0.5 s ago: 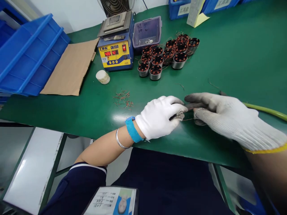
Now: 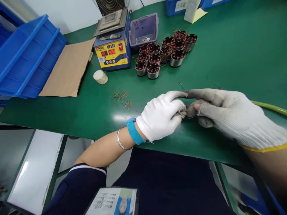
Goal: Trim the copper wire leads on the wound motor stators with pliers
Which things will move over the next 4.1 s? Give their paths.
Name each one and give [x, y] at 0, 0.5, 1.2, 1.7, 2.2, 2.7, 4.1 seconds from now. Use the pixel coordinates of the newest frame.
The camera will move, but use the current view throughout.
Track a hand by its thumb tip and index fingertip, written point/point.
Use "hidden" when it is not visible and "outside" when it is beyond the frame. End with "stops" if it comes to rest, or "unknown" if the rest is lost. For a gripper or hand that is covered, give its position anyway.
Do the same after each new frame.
left hand: [178, 112]/[182, 112] [188, 119]/[173, 99] [183, 123]/[177, 107] [183, 119]/[173, 103] [180, 117]/[171, 104] [181, 118]/[170, 106] [185, 111]/[169, 104]
right hand: [189, 103]/[181, 95] [187, 109]/[187, 107] [189, 104]/[194, 106] [197, 110]/[199, 108] [190, 114]/[189, 105] [185, 112]/[184, 112] [190, 110]/[188, 112]

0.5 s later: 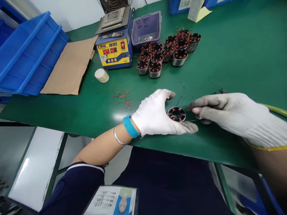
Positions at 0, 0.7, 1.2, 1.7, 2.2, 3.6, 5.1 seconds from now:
copper-wound motor stator: [176, 115] [178, 114] [177, 111] [175, 110] [175, 111] [179, 109] [190, 119]
left hand: [189, 120]/[175, 99] [184, 124]/[178, 107] [184, 119]/[175, 103] [181, 117]/[172, 104] [182, 119]/[172, 106] [186, 111]/[170, 104] [194, 149]/[179, 136]
right hand: [188, 109]/[188, 107] [190, 105]/[195, 107] [198, 111]/[200, 108] [191, 114]/[190, 105] [186, 112]/[185, 113] [191, 111]/[190, 112] [194, 115]/[202, 120]

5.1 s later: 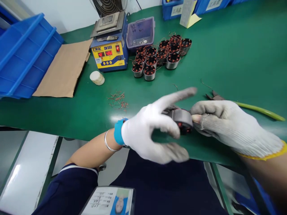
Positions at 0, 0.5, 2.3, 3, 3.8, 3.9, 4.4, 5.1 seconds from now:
copper-wound motor stator: [182, 120] [177, 114] [166, 111] [171, 114] [172, 114] [173, 113] [172, 112] [173, 114]
left hand: [185, 150]/[172, 138] [185, 118]/[178, 113] [175, 109]/[175, 77] [175, 126]/[182, 89] [174, 124]/[180, 89] [176, 124]/[180, 89] [178, 123]/[173, 102] [183, 125]/[174, 104]

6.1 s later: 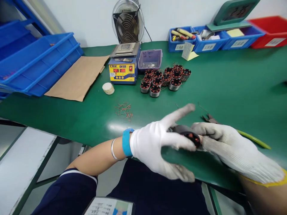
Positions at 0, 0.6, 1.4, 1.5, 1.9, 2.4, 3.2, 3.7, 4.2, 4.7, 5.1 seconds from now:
copper-wound motor stator: [187, 137] [186, 138] [179, 135] [182, 134] [186, 125] [178, 135] [171, 132] [167, 129] [169, 131] stops
left hand: [184, 170]/[191, 148] [195, 136]/[186, 134] [181, 147]/[180, 129] [191, 145]/[181, 129] [188, 127]/[179, 121] [184, 144]/[178, 137] [176, 140]/[172, 124] [175, 135]/[163, 124] [178, 136]/[165, 125] [176, 138]/[167, 124] [173, 137]/[166, 124]
right hand: [189, 134]/[194, 143] [199, 131]/[195, 134] [192, 130]/[190, 133] [194, 130]/[193, 134] [196, 129]/[197, 133] [188, 133]/[185, 134] [182, 131]/[180, 132] [186, 131]/[188, 134] [184, 133]/[185, 138] [187, 135]/[187, 139] unknown

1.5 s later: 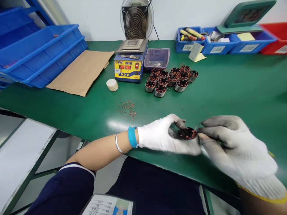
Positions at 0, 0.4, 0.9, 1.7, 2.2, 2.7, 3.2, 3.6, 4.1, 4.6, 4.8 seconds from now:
copper-wound motor stator: [187, 136] [193, 127] [183, 137] [175, 134] [171, 130] [173, 132] [172, 133] [171, 132] [170, 130] [173, 126] [173, 129]
left hand: [197, 148]/[186, 131] [198, 130]/[186, 123] [189, 147]/[182, 139] [180, 142]/[176, 125] [179, 136]/[167, 124] [182, 138]/[168, 126] [179, 140]/[171, 125] [176, 139]/[169, 125] [176, 136]/[168, 123] [184, 132]/[168, 121] [185, 134]/[167, 124]
right hand: [200, 133]/[199, 137] [202, 132]/[204, 136] [194, 135]/[190, 137] [187, 133]/[184, 134] [191, 134]/[192, 137] [188, 136]/[189, 140] [192, 138]/[190, 142] unknown

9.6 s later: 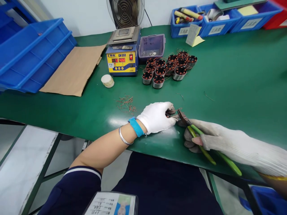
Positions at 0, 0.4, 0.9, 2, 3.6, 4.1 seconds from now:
copper-wound motor stator: [170, 113] [169, 114] [169, 114] [167, 118] [163, 115] [164, 116]
green-handled cutting pliers: [199, 134] [195, 132] [193, 129] [233, 129] [216, 142] [206, 136]
left hand: [175, 118]/[173, 115] [174, 118]/[173, 115] [175, 118]/[173, 115] [161, 112]/[177, 97] [170, 116]/[170, 118] [171, 115]/[171, 118]
right hand: [186, 137]/[176, 128] [189, 139]/[177, 127] [186, 134]/[175, 125] [203, 123]/[191, 116] [193, 139]/[185, 139] [185, 138]/[185, 139]

